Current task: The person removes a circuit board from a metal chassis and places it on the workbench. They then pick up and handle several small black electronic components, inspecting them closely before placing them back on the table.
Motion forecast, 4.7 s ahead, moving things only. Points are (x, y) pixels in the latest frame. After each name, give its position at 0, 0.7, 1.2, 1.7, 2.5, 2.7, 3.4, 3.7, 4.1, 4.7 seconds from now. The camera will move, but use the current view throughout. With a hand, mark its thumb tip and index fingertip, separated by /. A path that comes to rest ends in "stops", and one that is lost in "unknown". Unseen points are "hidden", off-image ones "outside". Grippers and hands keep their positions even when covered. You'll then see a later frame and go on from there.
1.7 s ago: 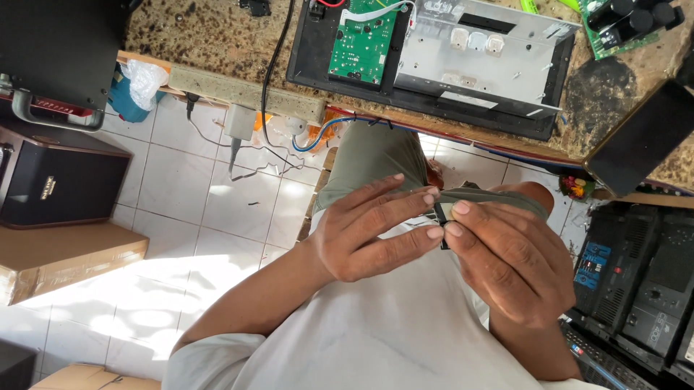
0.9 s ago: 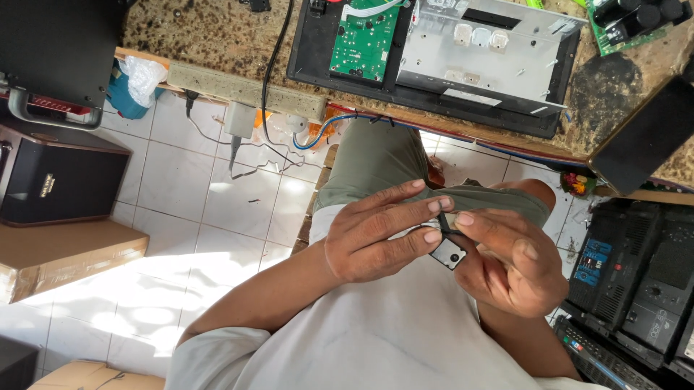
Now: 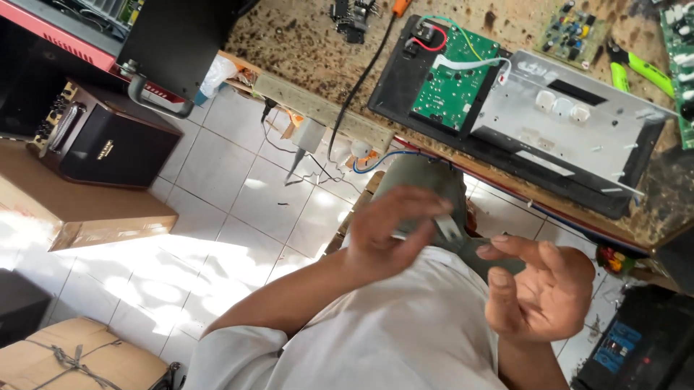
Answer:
black power transistor: (448, 229) (356, 60) (354, 66) (352, 71) stops
pair of black three-legged transistors: (361, 5) (361, 5) hidden hidden outside (341, 1) (454, 149) (473, 183) (512, 206) (529, 244)
clear plastic film: hidden hidden hidden hidden hidden outside (464, 139) (488, 172) hidden hidden
left hand: (429, 215)/(440, 206) (347, 56)/(349, 40) (363, 22)/(363, 12) (357, 27)/(360, 9) outside outside/(339, 0) (438, 142)/(449, 150) (465, 165)/(474, 172) (487, 213)/(498, 186) (507, 233)/(537, 216)
right hand: (507, 265)/(552, 243) (592, 216)/(616, 205) (582, 205)/(602, 192) (549, 210)/(553, 202) (494, 218)/(491, 207) (476, 211)/(469, 202) (483, 162)/(484, 127) (491, 184)/(497, 155) (516, 220)/(519, 198) (525, 260)/(534, 247)

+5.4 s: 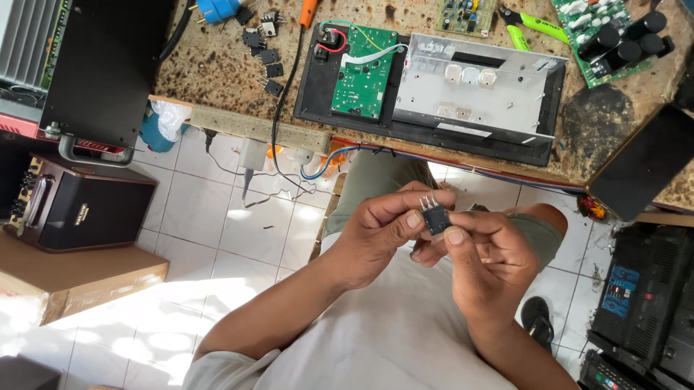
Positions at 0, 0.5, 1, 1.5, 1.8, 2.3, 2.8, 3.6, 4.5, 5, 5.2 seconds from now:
left hand: (419, 218)/(449, 195) (431, 228)/(449, 203) (433, 237)/(443, 208) (425, 220)/(441, 197) (435, 226)/(446, 198) (436, 222)/(449, 194) (431, 217)/(446, 194) (436, 219)/(448, 194) (438, 218)/(451, 193) (430, 208)/(449, 189) (434, 213)/(450, 191)
right hand: (455, 231)/(456, 217) (450, 225)/(449, 218) (445, 229)/(447, 222) (444, 218)/(442, 217) (447, 218)/(447, 213) (446, 215)/(447, 213) (443, 216)/(446, 211) (440, 216)/(445, 209) (449, 213)/(454, 211) (444, 211)/(449, 209) (451, 209)/(453, 208)

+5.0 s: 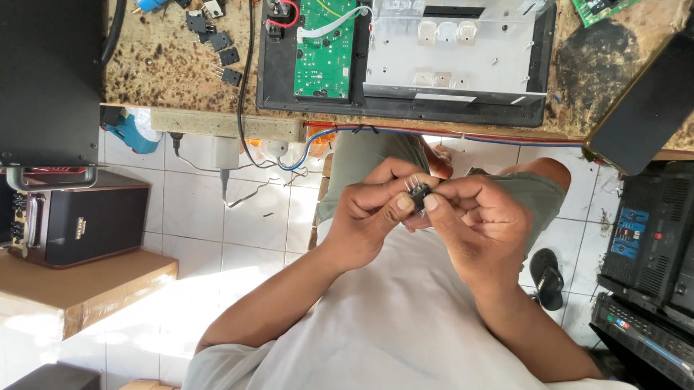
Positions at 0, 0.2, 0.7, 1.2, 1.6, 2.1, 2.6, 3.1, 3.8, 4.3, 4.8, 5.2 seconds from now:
pair of black three-legged transistors: (420, 195) (425, 196) (420, 193) (427, 190) (432, 193) (429, 193) (427, 204) (425, 219) (431, 222) (433, 215) (424, 206) (426, 203)
clear plastic film: hidden hidden (429, 208) (434, 202) (438, 197) (434, 200) (432, 209) (419, 235) (425, 244) (427, 226) (430, 209) (436, 207)
left hand: (408, 199)/(427, 175) (413, 204)/(428, 177) (408, 190)/(432, 170) (415, 195)/(422, 175) (421, 201)/(429, 170) (426, 206)/(430, 167) (420, 201)/(422, 181) (425, 208)/(435, 187) (427, 203)/(441, 199) (425, 206)/(434, 193) (427, 210)/(438, 182) (420, 205)/(436, 177)
right hand: (425, 199)/(430, 195) (433, 194)/(435, 193) (422, 217)/(438, 185) (446, 196)/(431, 189) (458, 192)/(435, 206) (449, 192)/(429, 220) (447, 200)/(429, 235) (445, 214)/(444, 200) (447, 219)/(444, 230) (442, 215)/(444, 217) (442, 208)/(435, 216) (449, 201)/(438, 206)

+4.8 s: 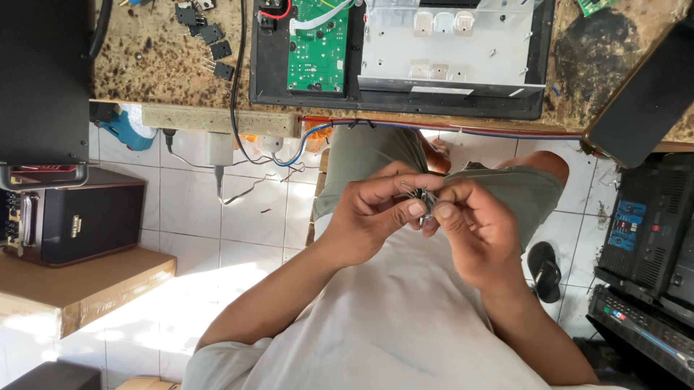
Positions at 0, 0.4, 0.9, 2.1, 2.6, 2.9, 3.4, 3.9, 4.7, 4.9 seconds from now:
pair of black three-legged transistors: (424, 202) (425, 197) (425, 192) (418, 204) (413, 201) (417, 206) (409, 195) (391, 195) (386, 179) (379, 184)
clear plastic film: (429, 204) (435, 202) (434, 198) (436, 203) (436, 207) (444, 208) (439, 197) (428, 191) (428, 173) (432, 172)
left hand: (427, 206)/(438, 177) (419, 200)/(436, 172) (426, 204)/(425, 172) (418, 202)/(438, 183) (430, 220)/(434, 177) (424, 224)/(439, 178) (412, 208)/(424, 171) (401, 200)/(406, 181) (367, 173)/(377, 166) (397, 184)/(394, 165)
right hand: (441, 203)/(435, 211) (449, 195)/(437, 201) (427, 213)/(438, 198) (451, 211)/(444, 208) (449, 216)/(451, 213) (466, 210)/(455, 206) (464, 202)/(455, 198) (421, 191)/(425, 186) (412, 164)/(423, 166) (406, 179)/(416, 181)

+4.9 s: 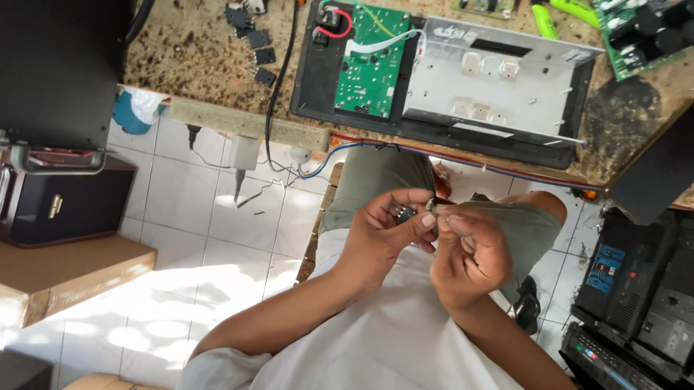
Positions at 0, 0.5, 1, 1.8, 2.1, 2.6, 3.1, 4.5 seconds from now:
pair of black three-legged transistors: (412, 213) (424, 214) (289, 132) (229, 17) hidden hidden hidden (243, 51)
pair of metal-backed black transistors: (255, 5) (255, 5) (255, 5) (255, 5) outside outside (269, 7) (450, 208)
left hand: (433, 217)/(427, 196) (426, 216)/(435, 199) (283, 128)/(294, 121) (243, 19)/outside (251, 2)/outside (255, 4)/outside (282, 21)/outside (440, 208)/(450, 207)
right hand: (444, 213)/(455, 217) (490, 205)/(491, 198) (522, 233)/(496, 244) (474, 219)/(462, 221) (477, 217)/(466, 219) (473, 215)/(461, 217) (461, 224)/(449, 216) (448, 219)/(451, 210)

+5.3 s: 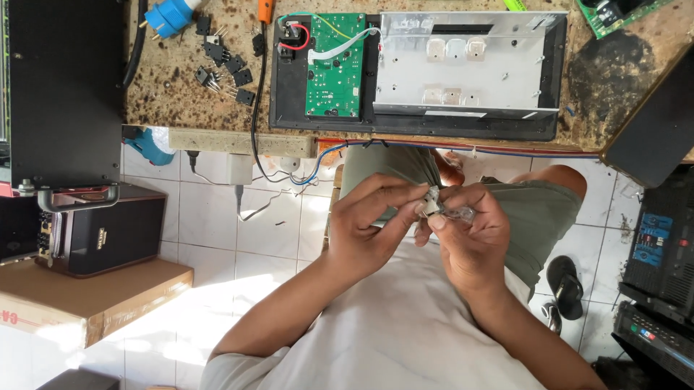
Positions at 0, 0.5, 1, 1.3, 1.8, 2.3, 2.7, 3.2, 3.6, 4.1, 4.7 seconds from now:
pair of metal-backed black transistors: (432, 203) (433, 204) (431, 208) (434, 213) (436, 216) (439, 209) (437, 208) (437, 216) (430, 216) (398, 216) (347, 165)
left hand: (423, 208)/(425, 185) (410, 191)/(425, 193) (425, 209)/(430, 189) (424, 211)/(426, 201) (429, 225)/(430, 207) (425, 221)/(434, 188) (431, 224)/(434, 194) (420, 224)/(427, 214) (405, 200)/(409, 182) (392, 213)/(390, 189) (291, 205)/(303, 200)
right hand: (429, 220)/(448, 206) (448, 207)/(435, 198) (439, 220)/(439, 199) (429, 230)/(439, 199) (434, 228)/(440, 204) (458, 199)/(449, 198) (456, 197)/(447, 199) (453, 196)/(443, 206) (447, 210)/(439, 205) (406, 217)/(400, 198) (347, 158)/(335, 153)

